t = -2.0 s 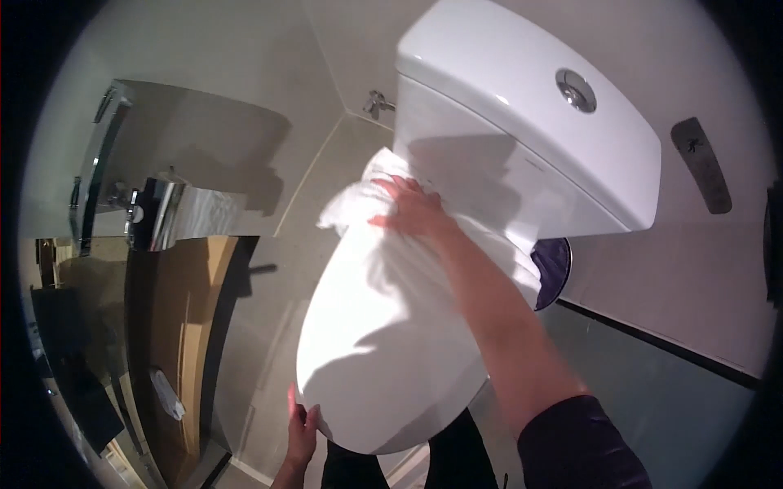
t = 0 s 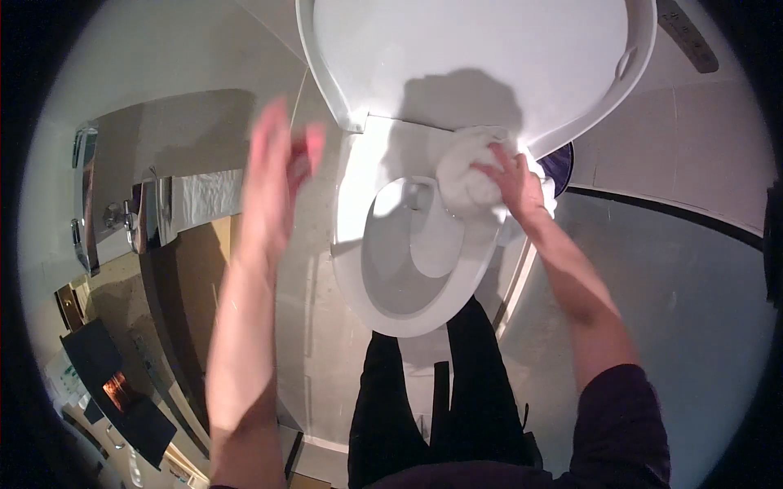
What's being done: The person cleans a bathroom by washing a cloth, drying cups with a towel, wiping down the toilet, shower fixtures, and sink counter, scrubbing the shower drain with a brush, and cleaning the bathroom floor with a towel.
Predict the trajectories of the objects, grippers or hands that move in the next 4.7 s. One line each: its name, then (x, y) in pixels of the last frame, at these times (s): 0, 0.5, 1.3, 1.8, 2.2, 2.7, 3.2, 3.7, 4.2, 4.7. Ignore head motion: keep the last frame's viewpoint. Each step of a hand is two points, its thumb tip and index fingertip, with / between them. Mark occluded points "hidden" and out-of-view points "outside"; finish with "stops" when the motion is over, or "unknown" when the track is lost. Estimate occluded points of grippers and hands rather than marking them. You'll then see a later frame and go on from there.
white towel: (483, 175) (411, 183) (464, 144) (508, 183) (481, 200) (498, 376) outside outside outside (694, 432)
left hand: (283, 119)/(283, 111) (362, 408)/(362, 402) (375, 402)/(372, 396) (369, 404)/(371, 399) (362, 403)/(365, 398) (365, 360)/(364, 349) (440, 481)/(473, 474) outside outside (679, 437)/(672, 431)
right hand: (506, 184)/(481, 165) (433, 216)/(413, 161) (483, 157)/(487, 101) (510, 205)/(517, 172) (489, 186)/(494, 139) (499, 422)/(527, 390) outside outside outside (715, 431)/(721, 417)

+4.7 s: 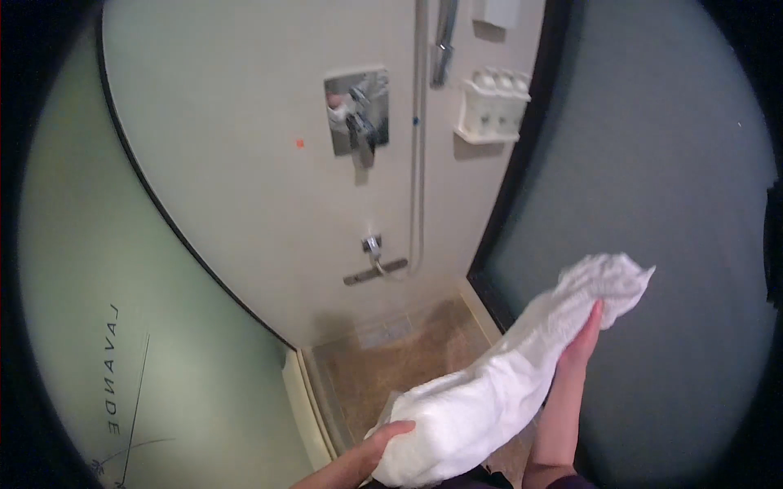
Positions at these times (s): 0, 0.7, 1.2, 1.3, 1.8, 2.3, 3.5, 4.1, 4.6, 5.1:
white towel: (495, 385) (380, 249) (354, 251) (351, 278) (320, 165) (325, 261) (382, 187) (451, 115) (425, 4) (427, 159)
left hand: (412, 423)/(427, 425) (353, 289)/(358, 295) (322, 296)/(334, 296) (310, 312)/(322, 314) (255, 303)/(275, 287) (302, 316)/(305, 315) (364, 300)/(366, 280) (402, 172)/(409, 163) (390, 44)/(402, 62) (409, 192)/(411, 191)
right hand: (600, 305)/(585, 287) (377, 189)/(380, 173) (351, 190)/(360, 164) (352, 212)/(360, 189) (352, 43)/(397, 39) (329, 209)/(327, 181) (396, 98)/(394, 67) (504, 99)/(513, 86) outside (438, 128)/(457, 115)

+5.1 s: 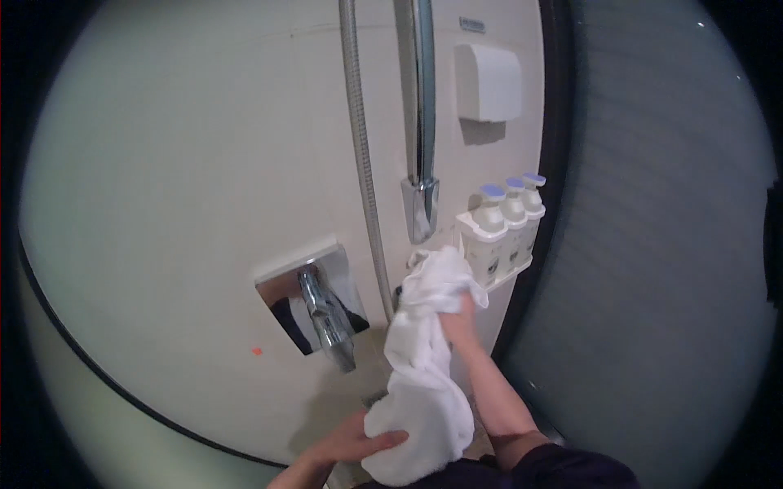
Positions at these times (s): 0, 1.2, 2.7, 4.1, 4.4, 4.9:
white towel: (422, 367) outside (410, 115) outside outside outside

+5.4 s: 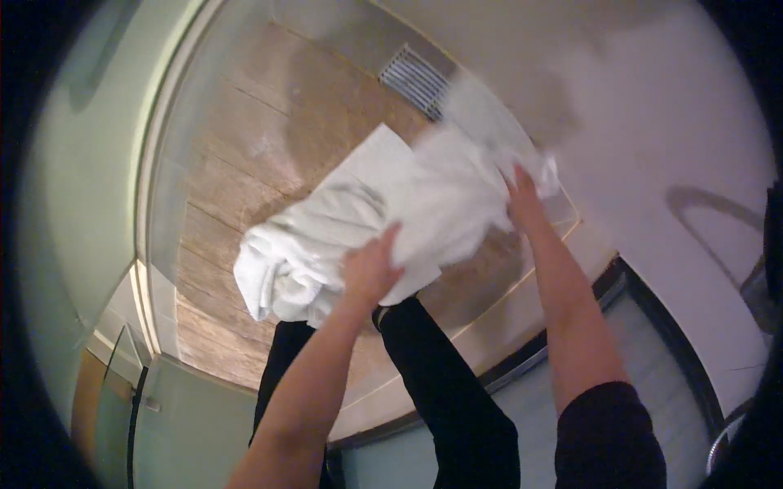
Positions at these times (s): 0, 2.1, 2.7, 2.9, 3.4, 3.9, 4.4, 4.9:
white towel: (379, 214) (373, 355) outside (400, 457) (488, 373) (444, 271) (417, 308) outside
left hand: (398, 271)/(394, 227) (332, 475)/(323, 460) (271, 468)/(270, 454) (193, 480)/outside outside (298, 488)/outside outside outside
right hand: (513, 199)/(499, 171) (492, 370)/(451, 339) outside outside/(437, 466) (611, 387)/(623, 381) (514, 354)/(518, 341) (460, 424)/(468, 409) outside

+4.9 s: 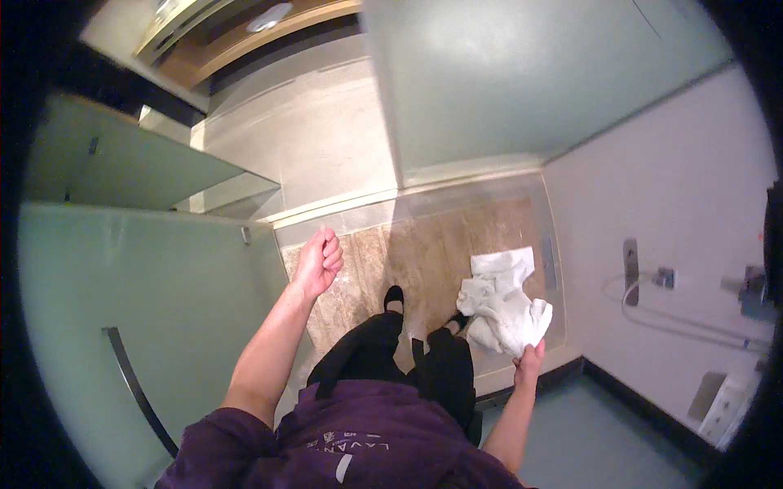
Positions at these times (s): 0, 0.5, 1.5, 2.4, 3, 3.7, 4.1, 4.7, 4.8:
white towel: (502, 306) (489, 275) (457, 265) stops
white toothbrush: hidden hidden hidden hidden hidden (544, 145) (550, 153) (574, 118) (579, 123)
left hand: (326, 227)/(329, 240) (240, 162)/(246, 174) (283, 33)/(297, 41) (367, 25)/(365, 33) (419, 23)/(414, 27) (427, 16)/(419, 20) (423, 22)/(417, 25) (430, 25)/(426, 28) (421, 25)/(418, 30)
right hand: (528, 348)/(534, 335) (495, 273)/(498, 264) (370, 37)/(366, 48) (615, 87)/(609, 89) (565, 128)/(566, 132) (533, 134)/(530, 138) (541, 139)/(539, 142) (564, 118)/(573, 120) (569, 117)/(573, 121)

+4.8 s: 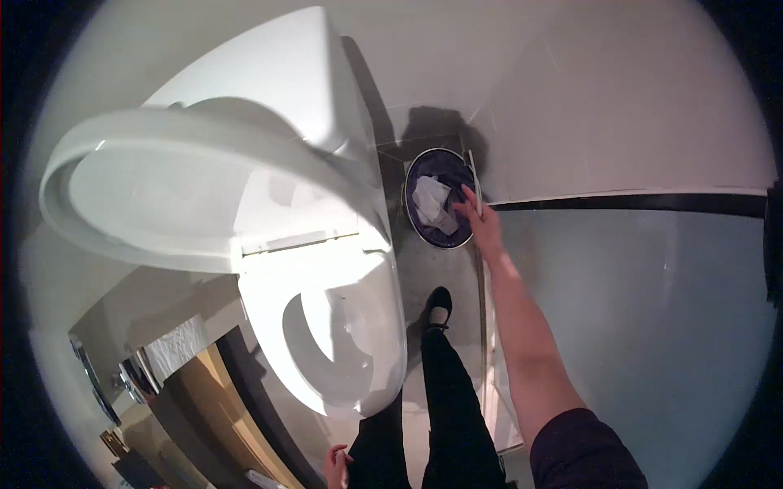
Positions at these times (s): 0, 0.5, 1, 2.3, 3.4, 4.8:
white toothbrush: (476, 183) (536, 169) (463, 417) hidden (668, 296) (601, 212)
left hand: (343, 450)/(346, 447) (328, 447)/(335, 444) (355, 463)/(358, 458) outside/(544, 488) (626, 345)/(622, 348) (579, 211)/(573, 206)
right hand: (468, 208)/(467, 191) (513, 196)/(508, 177) (466, 425)/(461, 433) outside (664, 304)/(661, 304) (610, 214)/(608, 209)

